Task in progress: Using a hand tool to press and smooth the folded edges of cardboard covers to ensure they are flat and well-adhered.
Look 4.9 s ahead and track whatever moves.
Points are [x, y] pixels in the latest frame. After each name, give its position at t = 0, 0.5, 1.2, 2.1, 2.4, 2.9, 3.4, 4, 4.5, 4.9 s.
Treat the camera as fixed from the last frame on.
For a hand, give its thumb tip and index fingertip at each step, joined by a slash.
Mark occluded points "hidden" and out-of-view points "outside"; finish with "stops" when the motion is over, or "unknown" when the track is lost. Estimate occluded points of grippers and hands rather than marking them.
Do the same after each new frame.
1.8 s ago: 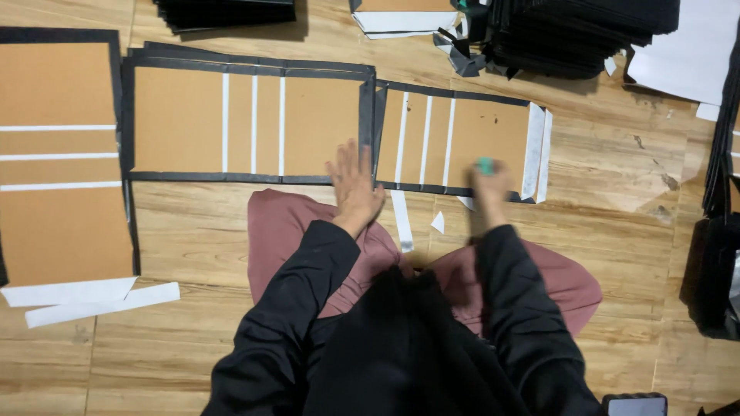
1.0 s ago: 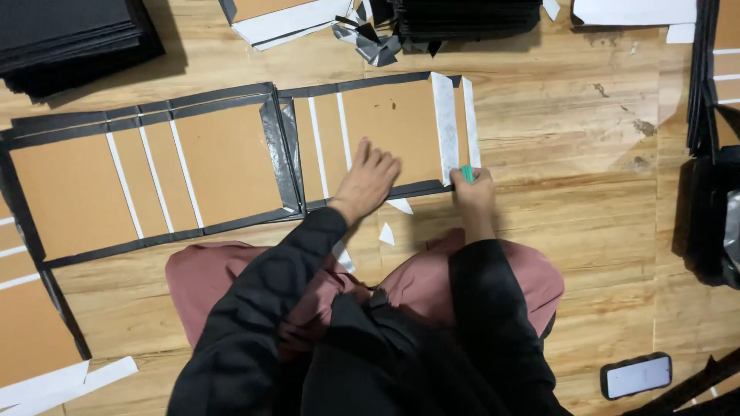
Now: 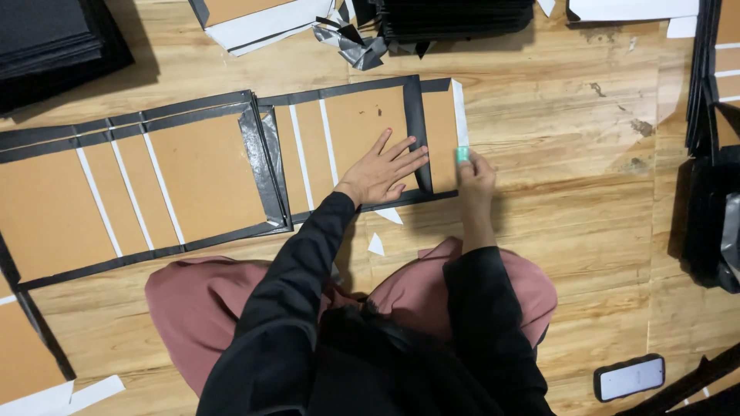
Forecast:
green hand tool: [462, 156] [416, 83] [441, 154] [459, 175] [496, 177] [483, 161] [468, 144] [468, 121] [471, 130] [457, 92]
black-edged cardboard cover: [443, 136] [443, 136] [443, 136] [443, 136] [443, 136] [439, 117] [433, 119] [428, 113] [433, 125] [435, 118]
left hand: [401, 184]/[429, 160] [403, 185]/[420, 160] [406, 180]/[409, 168] [393, 172]/[422, 144] [440, 160]/[473, 145] [465, 153]/[469, 153] [437, 174]/[461, 152] [434, 170]/[448, 152] [430, 170]/[450, 139] [434, 165]/[440, 145]
right hand: [462, 165]/[461, 153] [415, 96]/[420, 80] [434, 166]/[444, 159] [449, 188]/[452, 175] [489, 165]/[484, 173] [480, 168]/[482, 168] [463, 148]/[472, 135] [466, 120]/[472, 109] [474, 120]/[483, 113] [451, 100]/[462, 84]

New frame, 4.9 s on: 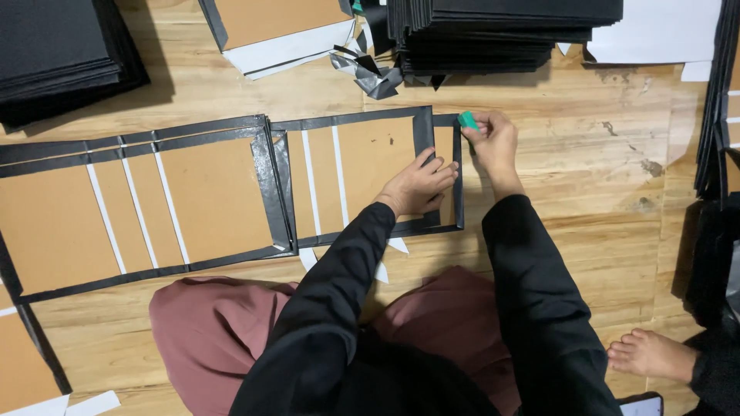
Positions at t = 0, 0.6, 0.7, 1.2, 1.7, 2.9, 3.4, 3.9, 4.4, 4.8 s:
green hand tool: [468, 121] [465, 200] [464, 215] [489, 163] [451, 143] [452, 228] [433, 116] [440, 103] [429, 229] [462, 229]
black-edged cardboard cover: [447, 156] [448, 159] [448, 154] [447, 152] [450, 191] [445, 180] stops
left hand: [442, 194]/[449, 176] [441, 192]/[458, 171] [441, 191]/[464, 167] [440, 193]/[461, 166] [441, 193]/[458, 169] [437, 195]/[440, 177] [391, 239]/[401, 204] [390, 240]/[399, 207] [388, 239]/[397, 208] [386, 246]/[383, 213]
right hand: [463, 129]/[474, 114] [460, 212]/[474, 201] [457, 224]/[470, 210] [481, 162]/[494, 165] [449, 155]/[457, 140] [454, 244]/[459, 227] [433, 128]/[443, 115] [429, 130]/[440, 118] [424, 243]/[432, 229] [477, 210]/[488, 217]

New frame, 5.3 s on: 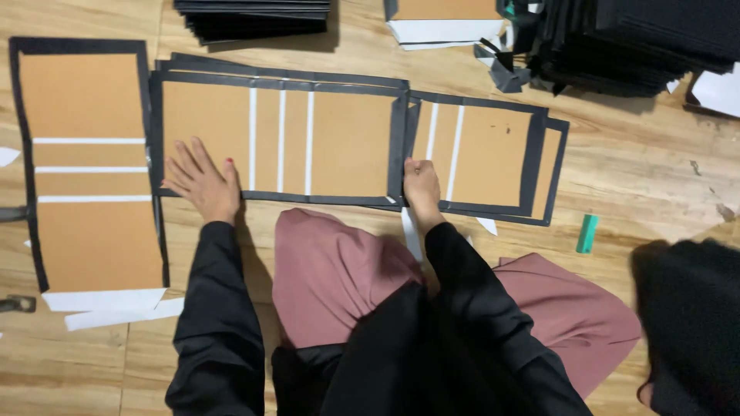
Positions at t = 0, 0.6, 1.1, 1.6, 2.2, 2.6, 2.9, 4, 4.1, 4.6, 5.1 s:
stack of black-edged cardboard covers: [281, 139] [353, 135] [438, 147] [437, 152] [415, 199] [428, 173] [397, 187] [503, 184] [530, 111] outside outside
left hand: [230, 161]/[195, 140] [277, 166]/[239, 139] [327, 137]/[310, 136] [353, 139]/[329, 135] [308, 209]/[272, 177] [293, 217]/[264, 196] [283, 228]/[258, 205] [336, 146]/[326, 119] [315, 45]/[304, 6] [82, 8]/outside [328, 148]/[322, 121]
right hand: [410, 158]/[410, 168] [470, 154]/[483, 149] [556, 159]/[557, 176] [536, 178]/[542, 177] [525, 223]/[548, 217] [537, 221]/[553, 222] [482, 245]/[485, 240] outside/[690, 295] outside outside outside

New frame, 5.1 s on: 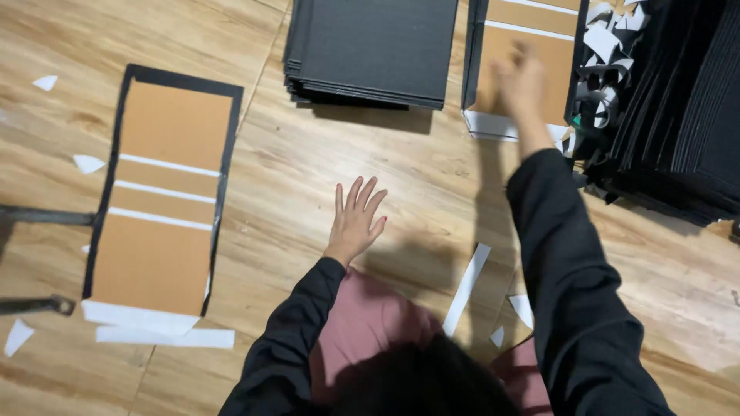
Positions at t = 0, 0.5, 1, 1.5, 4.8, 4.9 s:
few cardboard covers with white flaps: [524, 52] [511, 54] [503, 48] [527, 196] hidden hidden
bundle of black-backed covers: hidden hidden hidden [525, 47] outside outside
left hand: [383, 219]/[383, 194] [387, 220]/[387, 190] [387, 220]/[386, 191] [418, 241]/[409, 191] unknown
right hand: [494, 63]/[510, 51] [515, 84]/[561, 97] [495, 63]/[521, 74] [552, 234]/[549, 232] outside outside

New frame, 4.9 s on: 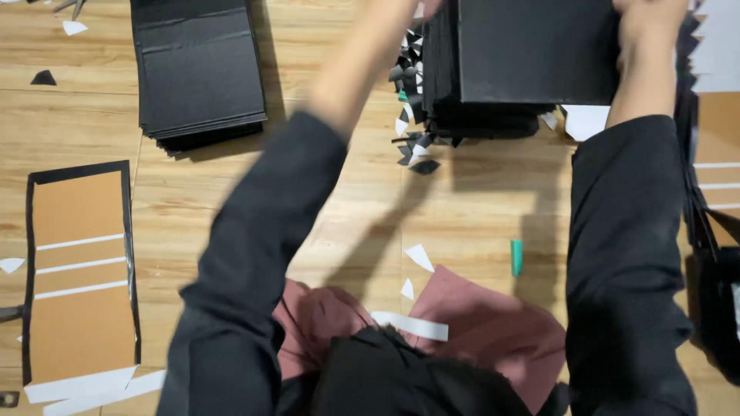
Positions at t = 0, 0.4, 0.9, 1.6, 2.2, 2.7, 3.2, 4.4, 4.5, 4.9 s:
green hand tool: [402, 96] [407, 111] [415, 136] [608, 398] stops
bundle of black-backed covers: [538, 49] [510, 65] [510, 65] [510, 65] [510, 65] [510, 65] [510, 65] hidden hidden hidden
thick stack of covers with white flaps: [715, 168] [715, 168] [715, 168] [715, 168] [616, 246] [615, 230] [612, 231] [451, 186] [365, 211] [528, 186]
right hand: outside [403, 89]/[401, 85] [440, 149]/[441, 135] [675, 406]/[680, 409] [669, 249]/[665, 251] [646, 213]/[651, 230] [646, 214]/[644, 219] [693, 204]/[698, 190] [611, 205]/[619, 197] [732, 221]/outside

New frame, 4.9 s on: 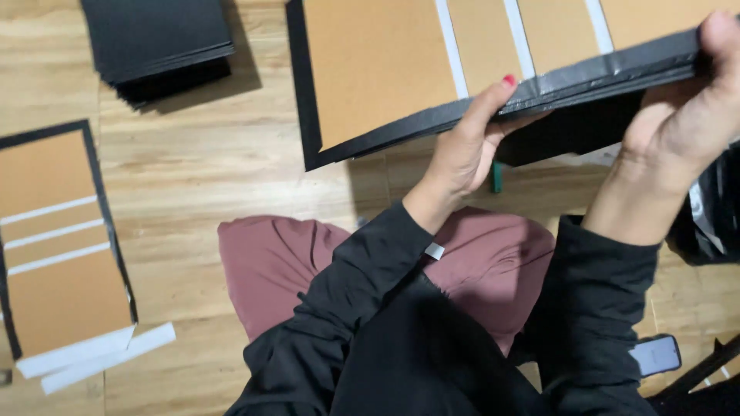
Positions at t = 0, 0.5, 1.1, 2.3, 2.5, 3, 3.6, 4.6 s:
green hand tool: [496, 177] [496, 177] [511, 187] [565, 311] [565, 311] [591, 279] [616, 247] [416, 182]
thick stack of covers with white flaps: [509, 58] [375, 145] [367, 133] stops
black-edged cardboard cover with white stripes: hidden hidden [324, 139] [324, 139] [324, 139] [324, 139] [324, 133] [291, 154]
white paper strip: [434, 251] [434, 251] [394, 217] [259, 259] [307, 229] hidden hidden hidden
left hand: [499, 93]/[509, 86] [332, 180]/[330, 181] [410, 242]/[416, 197] [288, 253]/[291, 254] [329, 217]/[338, 211] [331, 191]/[328, 182] [383, 145]/[373, 117] [385, 160]/[398, 153]
right hand: [689, 32]/[696, 23] [395, 186]/[400, 185] [513, 197]/[525, 191] [438, 206]/[439, 201] [379, 200]/[382, 198] [531, 213]/[534, 207] [604, 232]/[609, 232] [406, 177]/[410, 166]

